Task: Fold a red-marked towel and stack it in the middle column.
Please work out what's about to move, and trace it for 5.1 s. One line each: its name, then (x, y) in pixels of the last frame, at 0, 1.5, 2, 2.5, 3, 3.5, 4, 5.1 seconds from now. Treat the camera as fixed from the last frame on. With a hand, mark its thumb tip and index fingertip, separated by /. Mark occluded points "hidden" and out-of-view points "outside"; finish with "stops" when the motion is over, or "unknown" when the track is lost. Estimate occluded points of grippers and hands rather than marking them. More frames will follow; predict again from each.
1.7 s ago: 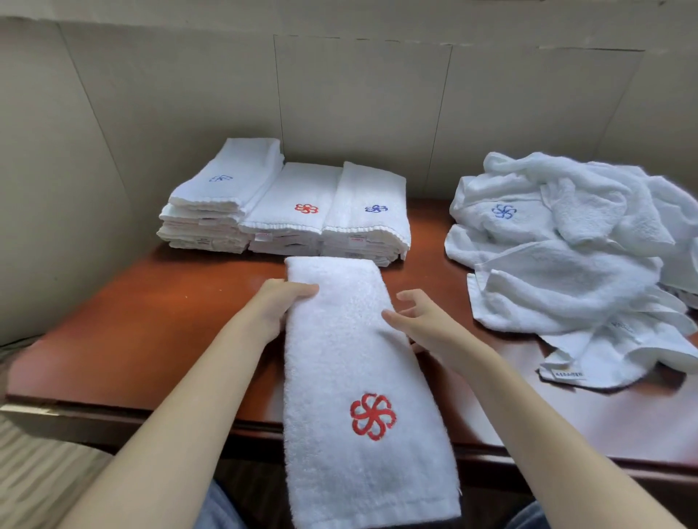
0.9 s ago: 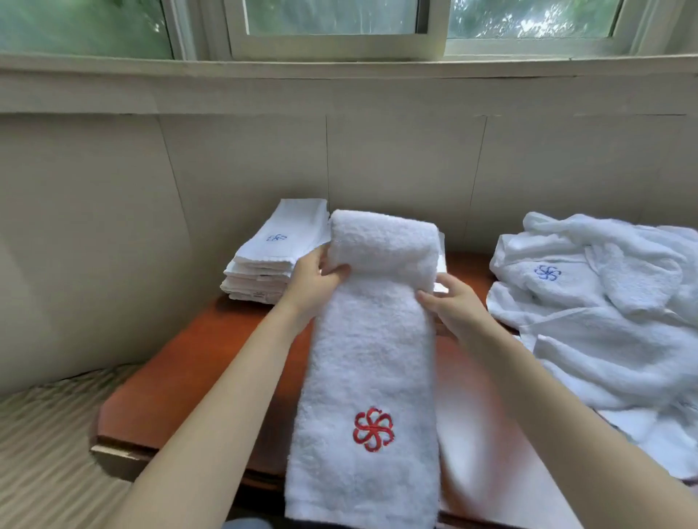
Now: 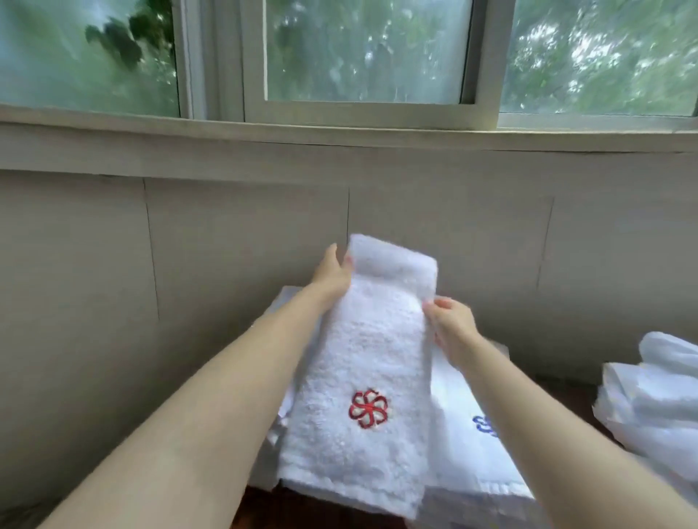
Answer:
left hand: (353, 259)/(337, 249) (333, 476)/(314, 410) outside/(632, 514) outside outside (601, 506)/outside outside outside/(46, 124)
right hand: (418, 310)/(417, 311) (415, 510)/(435, 463) outside outside outside unknown

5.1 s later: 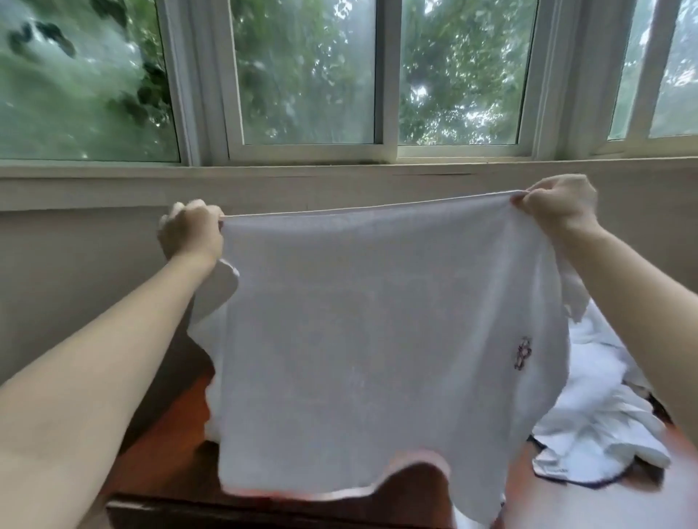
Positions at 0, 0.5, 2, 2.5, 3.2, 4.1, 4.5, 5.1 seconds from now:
white towel with red flower mark: (376, 338) (353, 277) (350, 474) (346, 481) (340, 481) (388, 479) (373, 486) (344, 475)
left hand: (204, 226)/(217, 222) (159, 184)/(167, 172) (314, 385)/(290, 374) (288, 365)/(276, 368) (448, 432)/(447, 404) (477, 393)/(480, 381) (338, 395)/(345, 392) (226, 392)/(232, 369)
right hand: (511, 196)/(515, 199) (547, 162)/(543, 167) (401, 390)/(408, 375) (418, 386)/(419, 396) (543, 451)/(540, 451) (605, 457)/(602, 456) (430, 422)/(426, 419) (418, 394)/(416, 386)

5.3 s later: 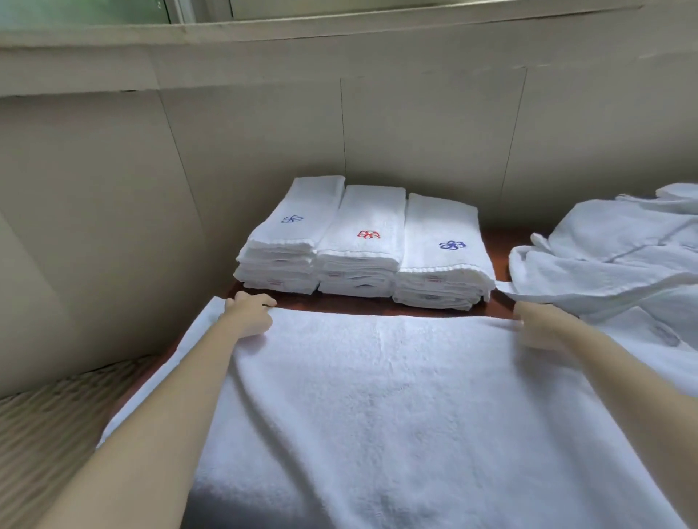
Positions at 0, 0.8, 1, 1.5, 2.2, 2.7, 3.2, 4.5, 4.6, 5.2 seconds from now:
white towel with red flower mark: (398, 414) (402, 421) (403, 432) (416, 441) (419, 441) (472, 430) (465, 442) (429, 458) (431, 451) (409, 442)
left hand: (255, 316)/(271, 300) (227, 332)/(244, 310) (221, 359)/(221, 326) (252, 374)/(255, 345) (517, 370)/(527, 383) (613, 327)/(631, 323) outside (508, 432)/(508, 445) (452, 384)/(449, 368) (285, 334)/(263, 320)
right hand: (529, 328)/(523, 322) (576, 362)/(570, 349) (614, 373)/(609, 361) (601, 416)/(584, 394) (683, 347)/(695, 332) outside outside outside (666, 379)/(654, 346) (524, 370)/(526, 351)

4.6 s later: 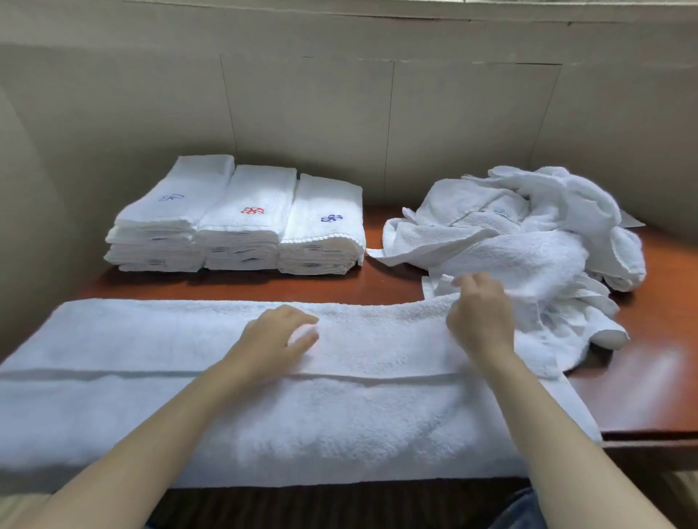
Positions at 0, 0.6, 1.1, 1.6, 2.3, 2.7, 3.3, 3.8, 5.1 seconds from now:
white towel with red flower mark: (300, 387) (288, 388) (287, 385) (280, 363) (282, 369) (279, 359) (280, 321) (278, 316) (305, 322)
left hand: (315, 329)/(317, 319) (161, 309)/(139, 299) (41, 361)/(18, 367) (25, 337)/(15, 313) (225, 349)/(236, 326) (211, 382)/(222, 345) (27, 326)/(51, 316) (27, 321)/(34, 330) (236, 306)/(246, 288)
right hand: (464, 303)/(460, 281) (378, 313)/(384, 300) (365, 307)/(358, 307) (355, 293)/(352, 293) (303, 329)/(310, 320) (238, 427)/(252, 407) (298, 285)/(307, 296) (294, 280)/(303, 288) (355, 338)/(343, 311)

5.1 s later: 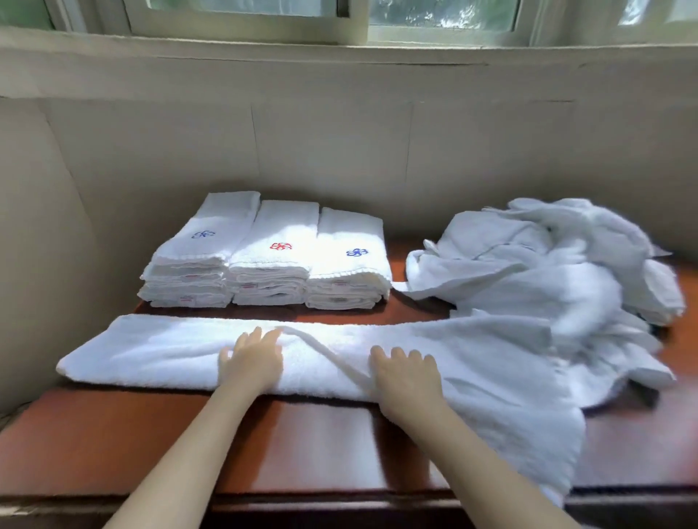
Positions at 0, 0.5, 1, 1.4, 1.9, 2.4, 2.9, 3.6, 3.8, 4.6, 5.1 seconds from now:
white towel with red flower mark: (338, 360) (325, 361) (326, 359) (328, 357) (327, 371) (340, 371) (363, 368) (361, 370) (359, 369) (417, 363) (427, 359)
left hand: (269, 343)/(278, 324) (369, 345)/(372, 333) (340, 322)/(338, 325) (339, 319)/(330, 314) (344, 340)/(333, 331) (299, 332)/(305, 329) (190, 340)/(185, 327) (112, 358)/(68, 365) (105, 359)/(59, 383) (367, 355)/(376, 343) (314, 332)/(310, 345)
right hand: (392, 378)/(378, 349) (551, 333)/(554, 331) (533, 326)/(542, 341) (536, 332)/(543, 342) (560, 309)/(569, 338) (446, 340)/(437, 334) (440, 330)/(433, 328) (269, 374)/(272, 347) (268, 375)/(274, 356) (433, 295)/(389, 326) (461, 321)/(451, 314)

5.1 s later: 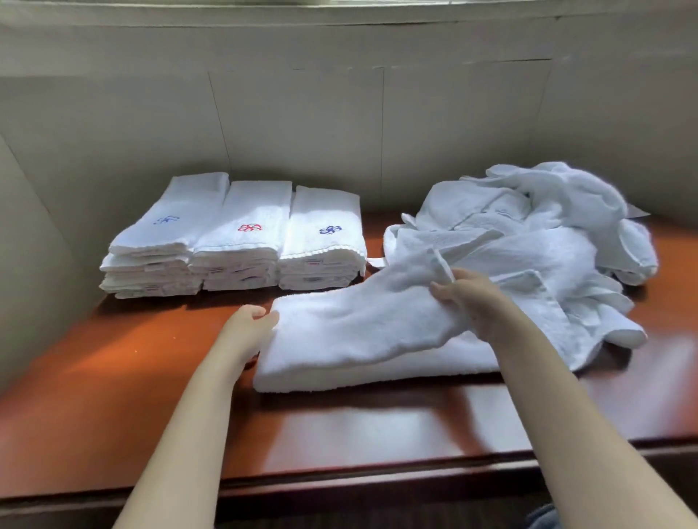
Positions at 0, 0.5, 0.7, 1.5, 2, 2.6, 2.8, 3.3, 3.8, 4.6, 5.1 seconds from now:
white towel with red flower mark: (398, 333) (412, 330) (340, 338) (340, 338) (346, 337) (355, 332) (334, 300) (319, 362) (315, 367) (295, 359) (291, 362)
left hand: (282, 313)/(278, 327) (320, 320)/(314, 323) (257, 324)/(230, 323) (257, 322)/(219, 328) (259, 323)/(225, 338) (255, 273)/(274, 278) (239, 259)/(240, 252) (271, 353)/(264, 369) (263, 385)/(273, 350) (214, 339)/(220, 338) (191, 341)/(176, 318)
right hand: (432, 291)/(421, 285) (497, 317)/(497, 317) (426, 323)/(426, 322) (451, 329)/(461, 322) (458, 323)/(460, 315) (296, 359)/(300, 289) (323, 276)/(311, 272) (380, 314)/(386, 305) (359, 311)/(369, 289) (336, 311)/(340, 300) (388, 325)/(417, 327)

